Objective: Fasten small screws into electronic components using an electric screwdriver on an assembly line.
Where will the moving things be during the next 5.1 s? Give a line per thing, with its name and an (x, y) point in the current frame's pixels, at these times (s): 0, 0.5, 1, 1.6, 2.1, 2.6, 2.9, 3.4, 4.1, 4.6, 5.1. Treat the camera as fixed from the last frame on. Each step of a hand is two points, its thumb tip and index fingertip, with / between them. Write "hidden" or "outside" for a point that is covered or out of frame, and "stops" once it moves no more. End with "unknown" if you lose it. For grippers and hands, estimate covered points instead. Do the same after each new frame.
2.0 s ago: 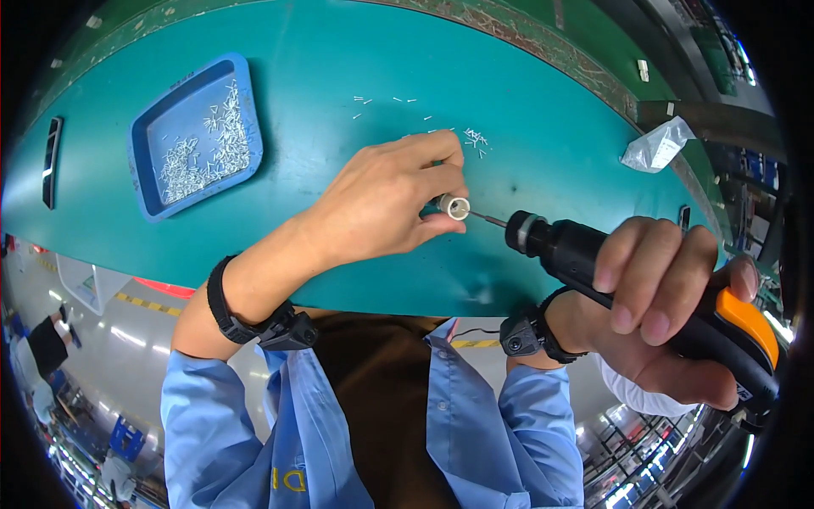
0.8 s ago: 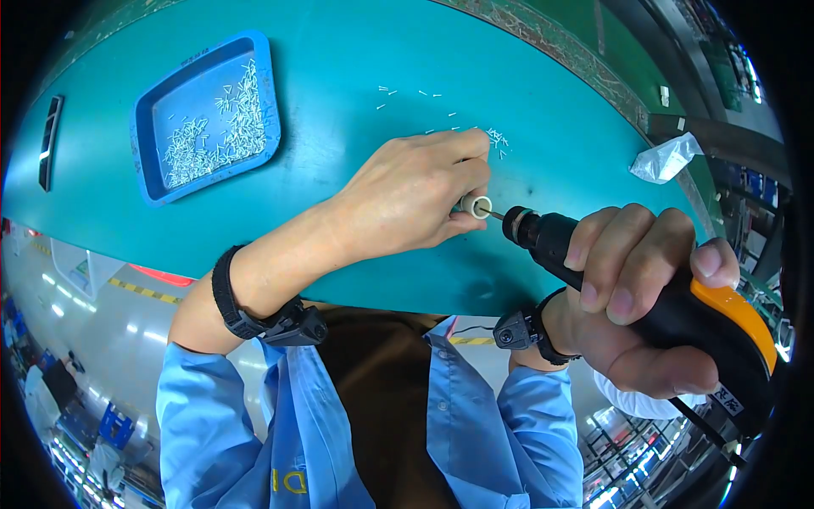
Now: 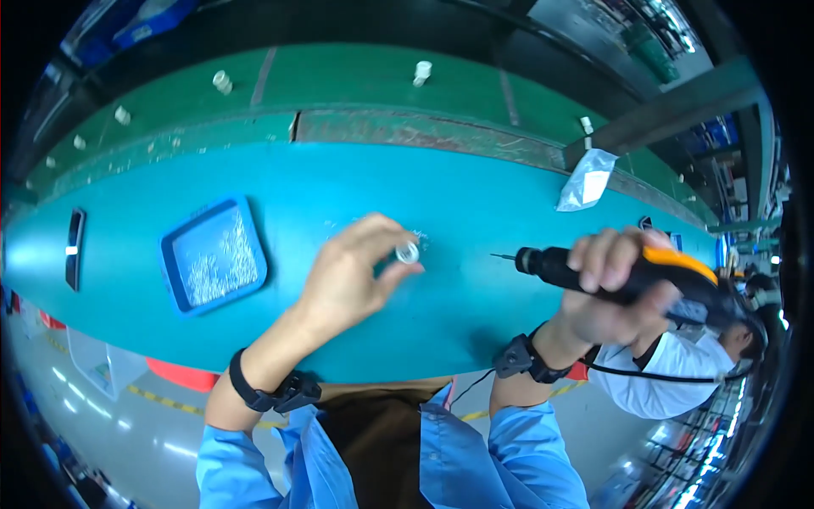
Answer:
black and orange electric screwdriver: (621, 276) (610, 243) (603, 248) (589, 239) (587, 241) (553, 259) (512, 223) (519, 220) (550, 267) (538, 289) (564, 310)
white cylindrical socket component: (407, 253) (381, 60) (409, 81) stops
white cylindrical socket component: (223, 81) (223, 81) (223, 81) (256, 73) (319, 161) (413, 290) stops
left hand: (410, 265)/(408, 238) (368, 75)/(354, 69) (242, 65)/(230, 59) (253, 78)/(258, 65) (398, 299)/(419, 278) (410, 299)/(419, 272) (420, 313)/(415, 266) (364, 248)/(349, 211) (401, 251)/(401, 239) (406, 256)/(402, 246) (414, 311)/(419, 273)
right hand: (672, 300)/(649, 228) (600, 235)/(591, 196) (601, 243)/(588, 199) (587, 234)/(574, 193) (577, 225)/(559, 185) (580, 266)/(550, 199) (537, 210)/(508, 156) (552, 205)/(528, 153) (631, 300)/(608, 222) (618, 347)/(593, 246) (661, 387)/(636, 266)

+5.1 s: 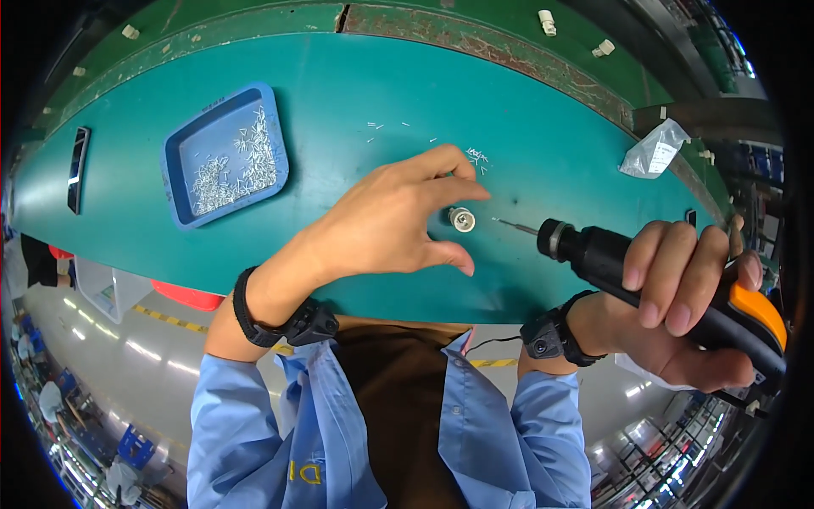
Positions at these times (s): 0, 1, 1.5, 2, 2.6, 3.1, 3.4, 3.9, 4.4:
black and orange electric screwdriver: (664, 286) (616, 273) (627, 270) (665, 214) (666, 210) (656, 239) (633, 248) (628, 254) (637, 264)
left hand: (464, 246)/(478, 201) (468, 237)/(469, 213) (468, 237)/(469, 215) (418, 142)/(412, 118) (400, 117)/(399, 111) (435, 162)/(437, 153) (445, 173)/(450, 164) (448, 182)/(451, 171) (454, 199)/(466, 174)
right hand: (726, 404)/(754, 262) (676, 360)/(650, 196) (698, 353)/(678, 199) (717, 236)/(691, 148) (708, 217)/(682, 140) (715, 305)/(713, 185) (689, 365)/(706, 231) (686, 372)/(705, 238) (690, 399)/(726, 252)

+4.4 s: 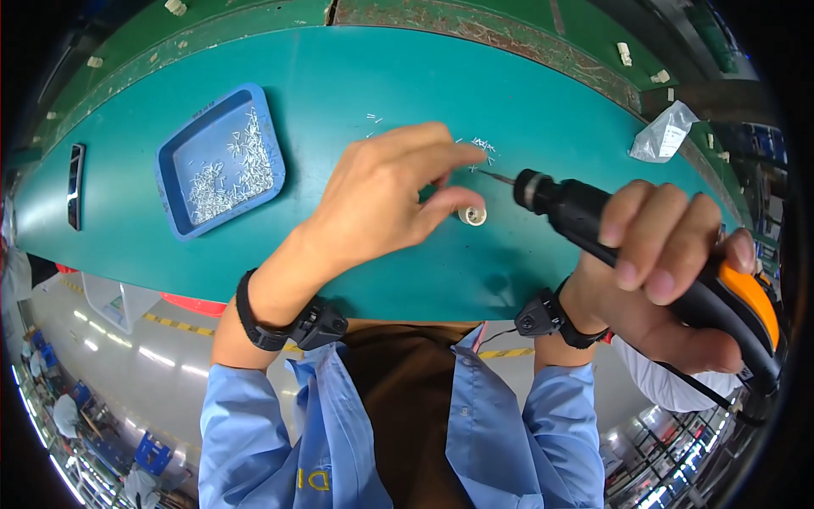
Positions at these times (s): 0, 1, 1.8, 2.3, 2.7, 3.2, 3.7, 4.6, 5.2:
black and orange electric screwdriver: (655, 261) (627, 271) (612, 279) (601, 289) (716, 300) (708, 216) (702, 214) (704, 223) (685, 216)
white cylindrical socket component: (473, 214) (467, 217) (468, 217) (471, 217) (474, 211) outside outside stops
white cylindrical socket component: (175, 6) (175, 6) (175, 6) (175, 6) (175, 6) (175, 6) (175, 6) outside (428, 118)
left hand: (456, 193)/(468, 165) (459, 232)/(457, 209) (459, 231)/(459, 206) (461, 227)/(466, 205) (470, 227)/(465, 207) (518, 8)/outside outside outside (462, 227)/(476, 201)
right hand: (708, 402)/(749, 250) (659, 453)/(690, 263) (654, 433)/(662, 249) (631, 410)/(627, 261) (746, 393)/(769, 284) (719, 218)/(702, 151) (713, 216)/(693, 146) (716, 237)/(696, 146) (715, 233)/(688, 137)

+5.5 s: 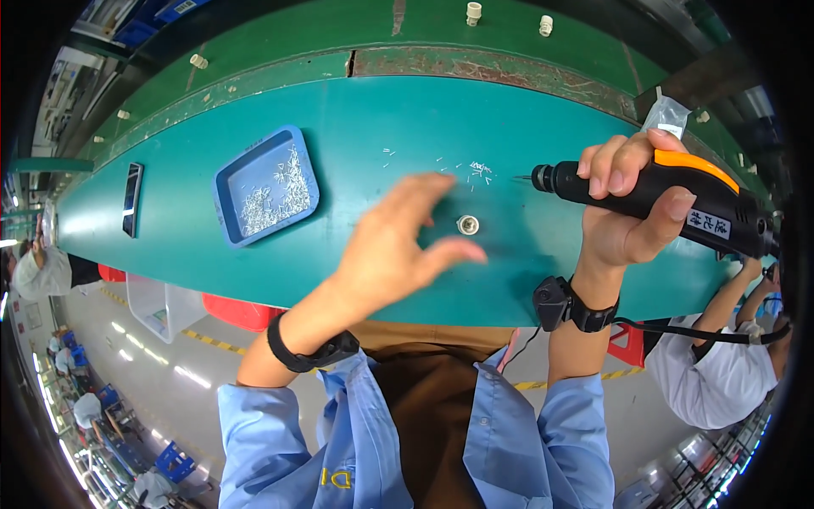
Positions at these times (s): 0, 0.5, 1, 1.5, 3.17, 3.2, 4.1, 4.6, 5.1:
black and orange electric screwdriver: (649, 193) (570, 148) (614, 181) (604, 196) (595, 220) (598, 221) (557, 226) (532, 229) (606, 190)
left hand: (462, 236)/(458, 190) (425, 163)/(417, 140) (453, 186)/(463, 160) (453, 189)/(466, 174) (470, 219)/(466, 198) (471, 222)/(467, 199) (469, 242)/(475, 217) (469, 245)/(475, 220) (471, 245)/(475, 224)
right hand: (689, 207)/(651, 124) (588, 136)/(565, 86) (705, 207)/(681, 111) (705, 272)/(676, 153) (678, 337)/(661, 170) (681, 338)/(665, 173) (641, 331)/(590, 149) (582, 303)/(539, 183) (703, 263)/(685, 149)

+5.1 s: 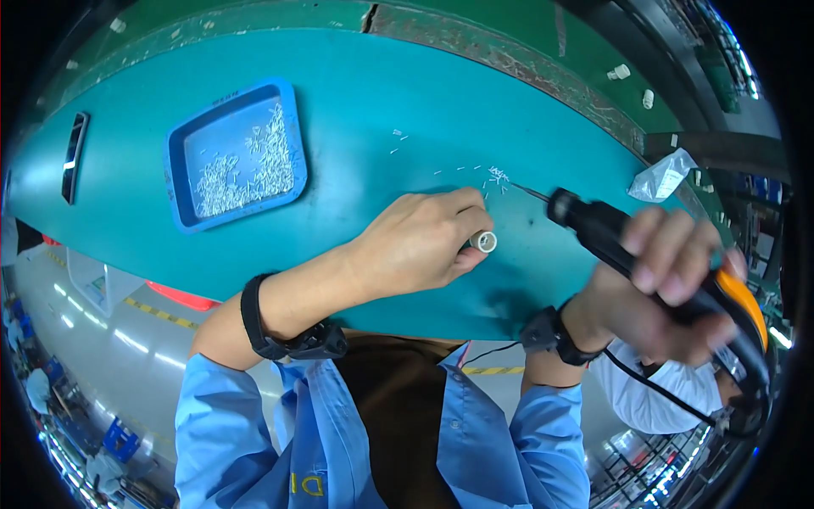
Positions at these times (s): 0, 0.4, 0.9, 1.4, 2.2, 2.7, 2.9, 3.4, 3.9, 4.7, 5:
black and orange electric screwdriver: (661, 265) (631, 228) (655, 282) (647, 289) (645, 315) (629, 302) (624, 305) (618, 298) (611, 296) (695, 238) (696, 247)
white cylindrical socket component: (485, 241) (484, 240) (483, 240) (483, 240) (484, 240) (485, 242) (485, 242) (484, 240) (484, 240) (581, 21) (618, 53)
left hand: (472, 256)/(482, 234) (476, 255)/(483, 231) (480, 219)/(496, 190) (469, 210)/(480, 198) (472, 258)/(493, 228) (474, 255)/(483, 232) (473, 254)/(483, 232) (472, 253)/(481, 230) (473, 252)/(481, 231) (546, 33)/(533, 18) outside
right hand: (718, 353)/(740, 268) (658, 256)/(662, 164) (715, 374)/(730, 282) (695, 395)/(724, 295) (698, 430)/(737, 303) (673, 442)/(705, 265) (662, 427)/(694, 269) (668, 438)/(690, 258) (654, 398)/(666, 270) (701, 212)/(704, 187) (697, 222)/(701, 197)

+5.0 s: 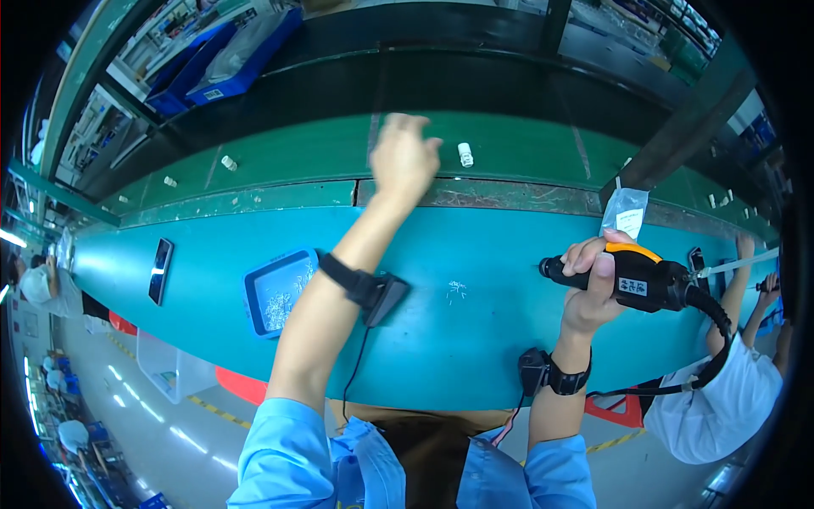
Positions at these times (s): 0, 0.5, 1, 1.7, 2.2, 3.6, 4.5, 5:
black and orange electric screwdriver: (617, 276) (603, 280) (603, 274) (557, 300) (562, 300) (558, 326) (518, 345) (533, 352)
white cylindrical socket component: (389, 137) (404, 133) (451, 255) (456, 327) stops
left hand: (433, 141)/(422, 127) (406, 144)/(404, 131) (452, 265)/(457, 246) (460, 341)/(465, 310) (447, 297)/(446, 271) (471, 307)/(467, 298) (463, 341)/(464, 322) (464, 339)/(465, 322)
right hand: (603, 256)/(610, 229) (580, 264)/(591, 232) (583, 254)/(583, 224) (563, 297)/(541, 244) (590, 300)/(554, 244) (619, 366)/(576, 268) (584, 423)/(527, 306) (601, 450)/(557, 323)

